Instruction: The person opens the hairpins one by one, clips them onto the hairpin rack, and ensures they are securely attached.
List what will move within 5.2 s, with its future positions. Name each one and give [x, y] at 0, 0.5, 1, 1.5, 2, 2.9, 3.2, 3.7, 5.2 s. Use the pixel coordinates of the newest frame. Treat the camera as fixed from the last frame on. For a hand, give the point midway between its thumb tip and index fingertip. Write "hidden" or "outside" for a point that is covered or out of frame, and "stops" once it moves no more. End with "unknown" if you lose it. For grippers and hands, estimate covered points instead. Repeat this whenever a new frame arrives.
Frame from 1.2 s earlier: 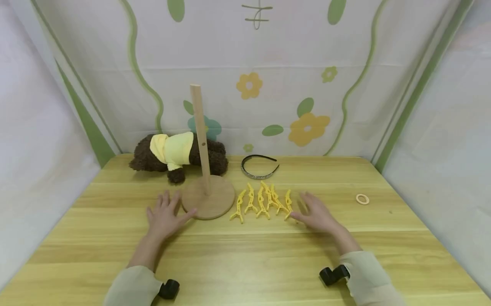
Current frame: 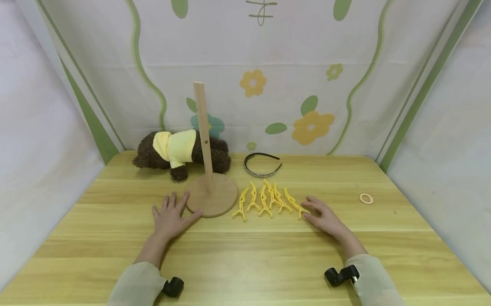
yellow hair clip: [293, 202] [293, 202] [295, 201] [297, 200] [304, 200] [294, 180] [286, 172] [264, 171] [211, 185]
right hand: [303, 210] [300, 212] [307, 208] [311, 207] [319, 204] [309, 181] [299, 174] [275, 171] [224, 184]

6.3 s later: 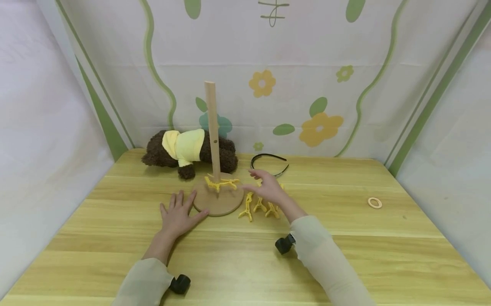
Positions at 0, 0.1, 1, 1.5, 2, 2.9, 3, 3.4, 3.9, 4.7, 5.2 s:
yellow hair clip: [284, 197] [284, 197] [284, 197] [285, 197] [288, 198] [293, 197] [294, 197] [301, 197] [301, 187] [267, 173] [249, 176]
right hand: [244, 178] [253, 179] [292, 202] [296, 209] [302, 207] [304, 207] [305, 207] [311, 203] [313, 192] [280, 174] [262, 176]

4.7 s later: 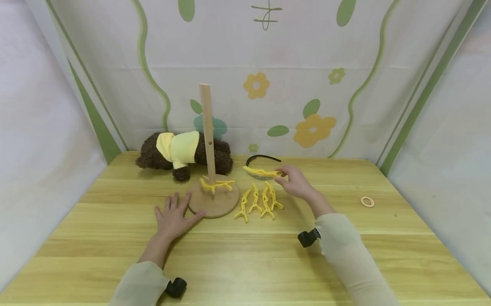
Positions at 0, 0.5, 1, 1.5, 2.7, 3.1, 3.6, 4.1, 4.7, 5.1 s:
yellow hair clip: [262, 173] [244, 177] [223, 178] [212, 174] [217, 173] stops
right hand: [275, 175] [258, 177] [237, 177] [226, 173] [251, 171] [271, 182] [280, 197] [281, 204] stops

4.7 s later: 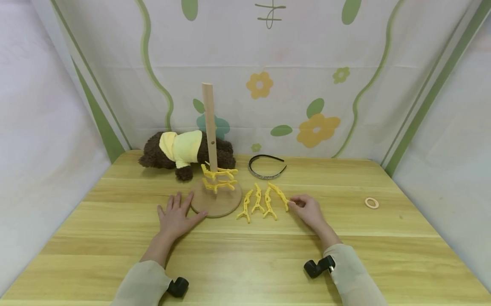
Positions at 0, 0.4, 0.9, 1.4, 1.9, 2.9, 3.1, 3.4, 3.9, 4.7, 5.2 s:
yellow hair clip: [280, 195] [282, 195] [285, 194] [291, 192] [285, 174] [250, 159] [240, 160] [229, 159] [217, 158] stops
right hand: [289, 203] [288, 205] [292, 204] [302, 198] [299, 179] [264, 165] [252, 166] [240, 163] [229, 161] [227, 159] [256, 169]

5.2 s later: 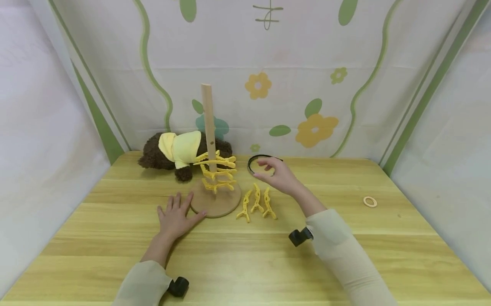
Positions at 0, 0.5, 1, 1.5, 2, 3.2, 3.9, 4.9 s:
yellow hair clip: [267, 201] [267, 201] [267, 201] [269, 200] [272, 200] [275, 199] [282, 193] [260, 151]
right hand: [255, 169] [271, 191] [274, 207] [276, 212] [282, 209] [283, 208] [292, 200] [274, 155]

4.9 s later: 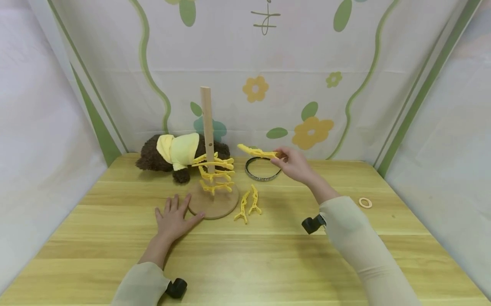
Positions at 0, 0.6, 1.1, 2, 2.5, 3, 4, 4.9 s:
yellow hair clip: [258, 152] [249, 144] [239, 149] [210, 151] [214, 150] stops
right hand: [271, 156] [262, 146] [255, 149] [225, 151] [223, 150] [231, 146] [257, 197] [263, 207]

